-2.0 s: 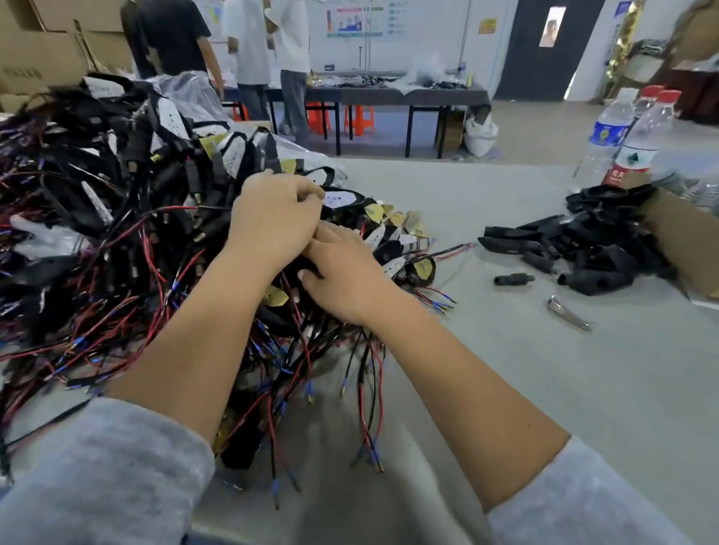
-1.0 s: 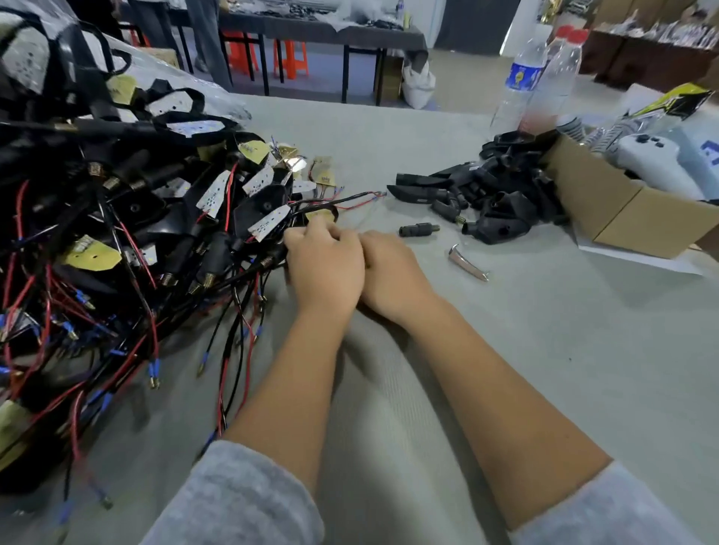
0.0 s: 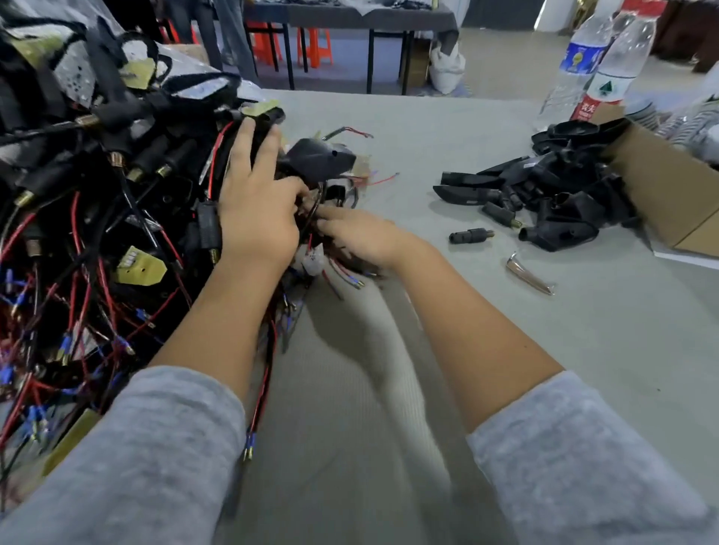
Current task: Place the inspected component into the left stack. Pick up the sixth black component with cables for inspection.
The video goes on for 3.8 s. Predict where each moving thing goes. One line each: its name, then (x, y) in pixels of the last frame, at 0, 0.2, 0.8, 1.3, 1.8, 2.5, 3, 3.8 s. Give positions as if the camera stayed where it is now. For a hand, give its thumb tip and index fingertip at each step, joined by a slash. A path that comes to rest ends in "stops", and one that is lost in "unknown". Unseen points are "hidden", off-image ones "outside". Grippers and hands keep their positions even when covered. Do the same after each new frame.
pile of black lamp assemblies with red and black cables: (112, 208) (97, 184) (92, 192) (142, 214) (215, 227) stops
white LED board with cable: (311, 261) (319, 262) (382, 277) (447, 306) (536, 275) (472, 323) (419, 341) (418, 355)
bunch of loose red and black cables: (340, 264) (340, 255) (363, 233) (430, 270) (467, 304) (468, 288) (465, 297) (465, 297)
left hand: (281, 199)/(293, 194) (243, 163)/(249, 157) (275, 187)/(259, 162) (310, 196)/(303, 195) (451, 247)/(444, 267) (419, 207)/(437, 224) (429, 223)/(445, 244) (478, 236)/(487, 260)
right hand: (319, 223)/(304, 209) (332, 226)/(310, 212) (357, 238)/(365, 248) (438, 254)/(413, 252) (540, 220)/(545, 207) (449, 241)/(431, 270) (611, 182)/(624, 170) (513, 193)/(492, 197)

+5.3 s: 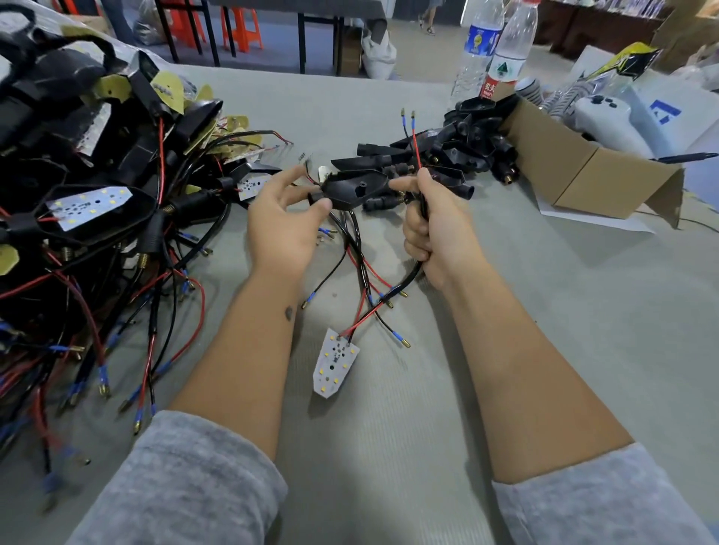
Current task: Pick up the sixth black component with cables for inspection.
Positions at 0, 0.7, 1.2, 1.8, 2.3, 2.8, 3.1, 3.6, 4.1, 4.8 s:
white LED board with cable: (334, 363) (333, 349) (335, 359) (333, 367) (334, 367) (337, 369) (338, 369) (345, 372) (395, 354) (398, 308)
black pointed lamp housing: (354, 189) (343, 191) (346, 194) (351, 198) (355, 200) (366, 211) (375, 217) (356, 203) (361, 212) (357, 203)
left hand: (327, 207)/(307, 172) (314, 193)/(296, 165) (320, 195)/(305, 159) (325, 198)/(316, 169) (330, 198)/(322, 164) (341, 179)/(342, 171) (353, 188)/(359, 175) (302, 177)/(321, 178) (337, 183)/(353, 183) (309, 174)/(329, 175)
right hand: (421, 171)/(391, 188) (374, 195)/(367, 215) (378, 206)/(360, 203) (371, 209)/(357, 214) (371, 209)/(358, 215) (379, 195)/(376, 211) (386, 209)/(370, 214) (365, 231)/(363, 206) (368, 219)/(366, 209) (359, 228)/(355, 210)

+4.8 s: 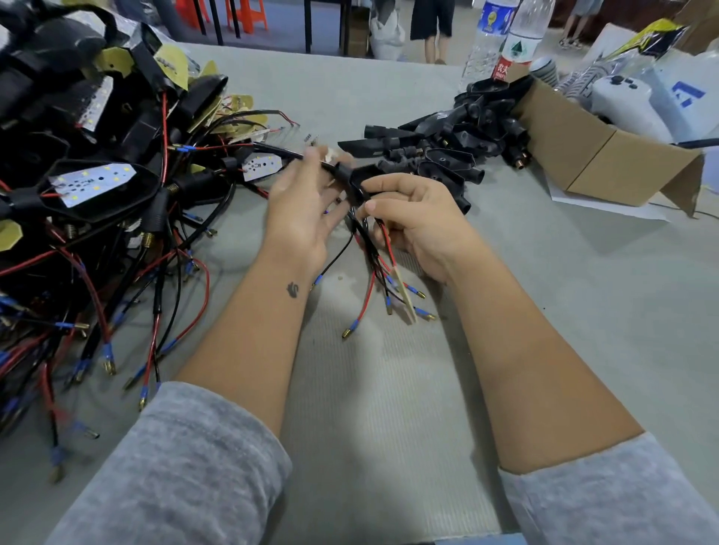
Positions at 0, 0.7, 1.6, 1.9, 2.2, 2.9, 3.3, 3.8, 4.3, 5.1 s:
white LED board with cable: (403, 292) (404, 237) (393, 212) (397, 209) (383, 194) (391, 195) (384, 192) (389, 188) (388, 202) (387, 192)
black pointed lamp housing: (364, 183) (330, 161) (343, 178) (376, 206) (377, 195) (384, 196) (376, 198) (383, 192) (382, 203) (383, 197)
left hand: (314, 152)/(335, 154) (265, 158)/(281, 153) (266, 146)/(280, 141) (349, 176)/(356, 170) (327, 172)/(333, 166) (302, 153)/(313, 169) (340, 162)/(344, 172) (336, 165)/(347, 170) (344, 176)/(359, 181) (332, 170)/(348, 178)
right hand: (365, 210)/(362, 191) (371, 220)/(366, 184) (393, 206)/(398, 175) (396, 201)/(400, 171) (399, 191)/(399, 179) (401, 194)/(400, 194) (395, 194)/(393, 194) (398, 189)/(397, 189) (384, 180)/(390, 193) (396, 182)/(412, 189)

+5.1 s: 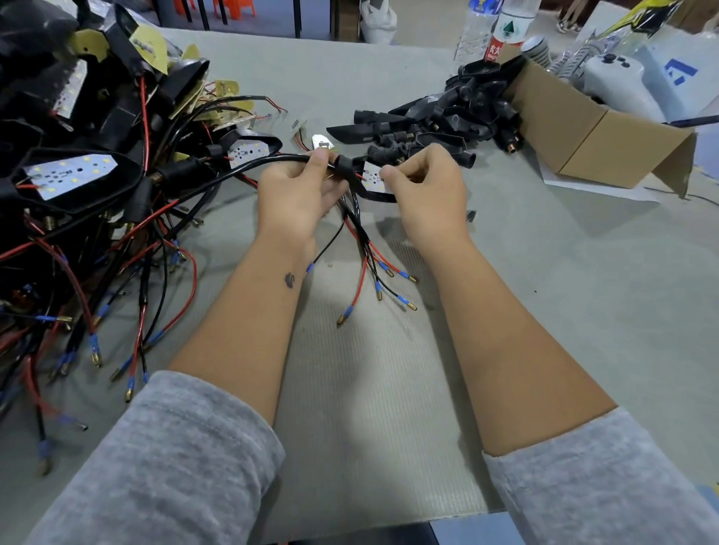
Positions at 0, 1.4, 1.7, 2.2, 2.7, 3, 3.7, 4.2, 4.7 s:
white LED board with cable: (376, 179) (377, 177) (368, 198) (385, 295) (385, 265) (379, 308) (397, 343) (300, 393) (305, 400)
black pointed lamp housing: (373, 183) (378, 180) (368, 194) (384, 298) (380, 275) (373, 297) (393, 332) (313, 382) (315, 386)
left hand: (320, 156)/(337, 165) (311, 141)/(321, 154) (297, 140)/(317, 152) (401, 203)/(397, 225) (391, 184)/(396, 211) (280, 135)/(312, 141) (285, 160)/(308, 156) (351, 174)/(365, 183) (314, 165)/(326, 172)
right hand: (386, 168)/(402, 175) (381, 171)/(372, 170) (358, 175)/(361, 191) (370, 164)/(353, 186) (388, 162)/(382, 182) (358, 195)/(369, 215) (355, 193)/(348, 216) (364, 167)/(366, 189) (361, 182)/(356, 167)

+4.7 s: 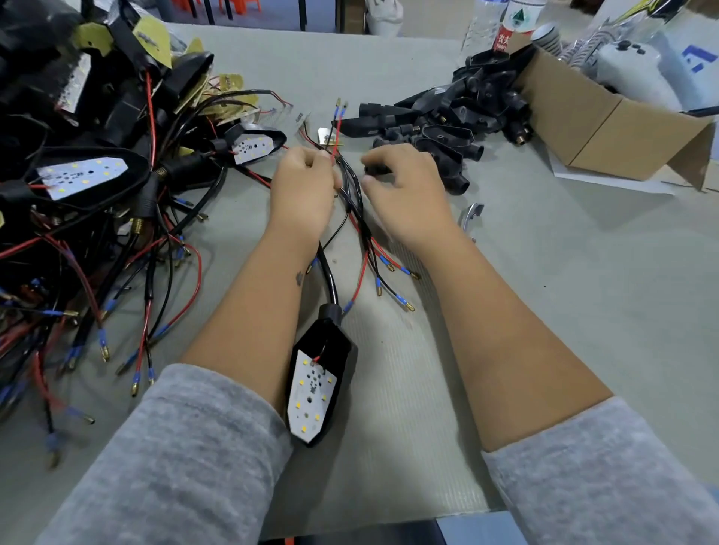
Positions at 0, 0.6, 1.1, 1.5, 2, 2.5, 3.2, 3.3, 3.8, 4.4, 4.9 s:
black cylindrical stem with brass tip: hidden hidden hidden (384, 185) (408, 152) (422, 149) (424, 150) (423, 150) (418, 146) (380, 157) (377, 160)
left hand: (319, 158)/(331, 165) (349, 155)/(355, 169) (348, 157)/(356, 168) (354, 160)/(363, 167) (362, 160)/(366, 165) (371, 169)/(371, 169) (365, 158)/(365, 161) (364, 155)/(362, 160) (365, 163)/(365, 164) (332, 181)/(347, 166) (346, 181)/(351, 162)
right hand: (366, 175)/(361, 160) (402, 191)/(389, 163) (374, 180)/(379, 190) (374, 194)/(385, 187) (401, 151)/(402, 146) (428, 133)/(418, 140) (414, 141)/(422, 146) (412, 142)/(418, 142) (409, 137)/(404, 138) (366, 155)/(366, 160) (403, 137)/(379, 148)

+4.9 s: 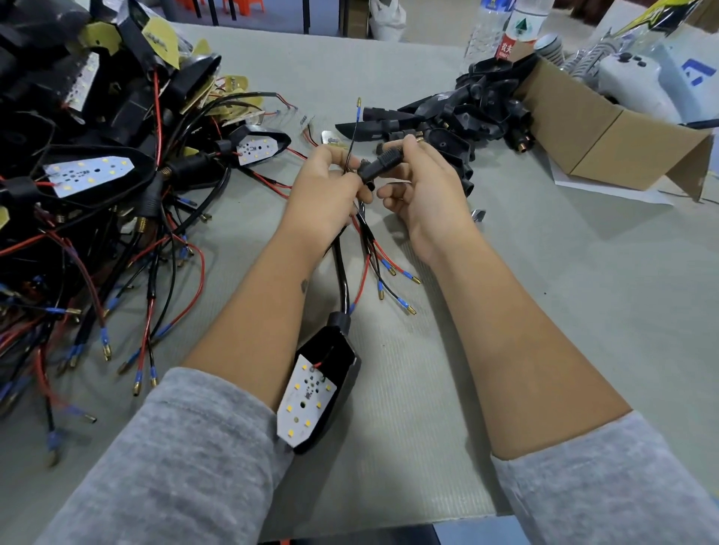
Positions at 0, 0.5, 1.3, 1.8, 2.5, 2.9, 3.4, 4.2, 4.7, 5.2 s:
white LED board with cable: (306, 399) (310, 394) (323, 379) (324, 388) (336, 390) (343, 397) (366, 409) (360, 397) stops
black pointed lamp housing: (319, 387) (320, 386) (327, 386) (325, 388) (336, 385) (343, 390) (364, 405) stops
black cylindrical stem with brass tip: (381, 164) (394, 173) (406, 163) (403, 167) (399, 166) (394, 166) stops
left hand: (350, 184)/(355, 166) (314, 146)/(318, 124) (276, 157)/(236, 136) (324, 163)/(341, 155) (366, 174)/(371, 178) (350, 180)/(370, 176) (367, 170)/(362, 155) (343, 160)/(355, 170) (355, 166)/(365, 178) (353, 168)/(361, 173)
right hand: (407, 142)/(383, 153) (407, 158)/(397, 154) (428, 156)/(412, 155) (421, 158)/(409, 156) (422, 155)/(406, 155) (417, 151)/(398, 152) (416, 148)/(394, 150) (421, 147)/(402, 145) (423, 149)/(402, 148) (414, 146)/(401, 149)

